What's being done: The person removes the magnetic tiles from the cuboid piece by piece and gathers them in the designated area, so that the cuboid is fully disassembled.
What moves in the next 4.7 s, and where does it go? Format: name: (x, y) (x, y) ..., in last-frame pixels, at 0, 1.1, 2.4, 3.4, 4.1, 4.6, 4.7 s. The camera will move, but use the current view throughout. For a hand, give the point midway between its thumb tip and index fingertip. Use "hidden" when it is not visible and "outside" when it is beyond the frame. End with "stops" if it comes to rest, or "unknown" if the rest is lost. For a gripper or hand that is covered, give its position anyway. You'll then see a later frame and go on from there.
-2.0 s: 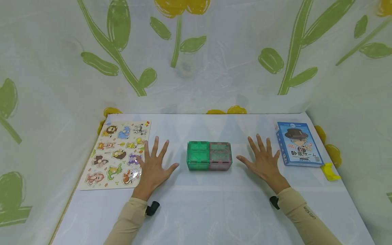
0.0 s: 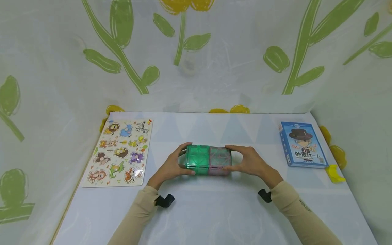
pink square magnetic tile: (220, 157) (221, 143) (220, 139) (245, 130) (251, 134) stops
right hand: (224, 159) (226, 148) (224, 144) (250, 133) (259, 136) stops

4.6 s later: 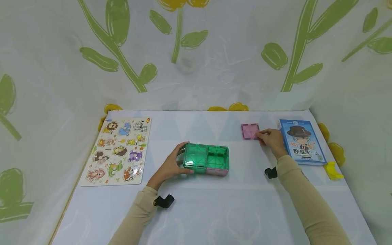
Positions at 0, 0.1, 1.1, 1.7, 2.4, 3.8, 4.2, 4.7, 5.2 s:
right hand: (258, 134) (258, 135) (245, 132) (222, 146) (222, 149) (222, 153) (223, 152) (229, 153) (229, 153)

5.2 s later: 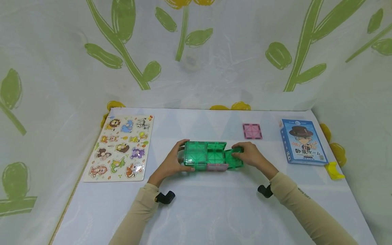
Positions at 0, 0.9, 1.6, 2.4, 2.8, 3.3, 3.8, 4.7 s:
green square magnetic tile: (233, 158) (239, 167) (245, 156) (234, 134) (233, 133) (233, 132) stops
right hand: (231, 152) (244, 163) (252, 155) (240, 136) stops

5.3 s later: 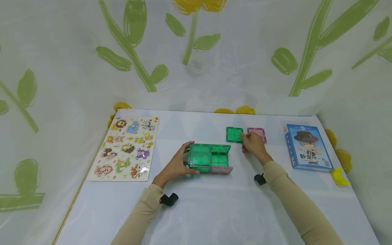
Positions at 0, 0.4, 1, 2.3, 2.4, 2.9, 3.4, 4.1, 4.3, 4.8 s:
right hand: (242, 137) (240, 138) (222, 140) (213, 154) stops

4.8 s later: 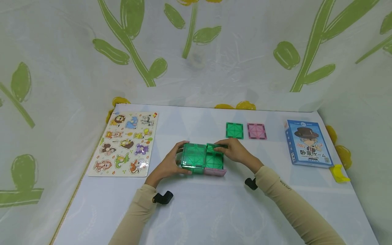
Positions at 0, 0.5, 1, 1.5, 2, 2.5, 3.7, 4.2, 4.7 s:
green square magnetic tile: (215, 148) (215, 148) (221, 144) (225, 147) (223, 142) (219, 135) (213, 129) stops
right hand: (213, 148) (214, 147) (221, 143) (226, 142) (224, 135) (220, 128) (216, 124) (216, 125) (218, 133)

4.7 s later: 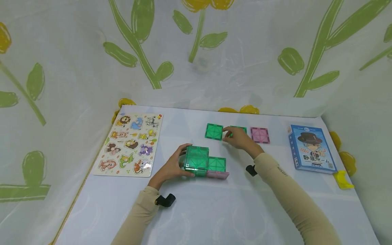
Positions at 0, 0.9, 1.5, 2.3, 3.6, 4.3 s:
right hand: (221, 136) (217, 166) (214, 176) (213, 177) (213, 178) (215, 183)

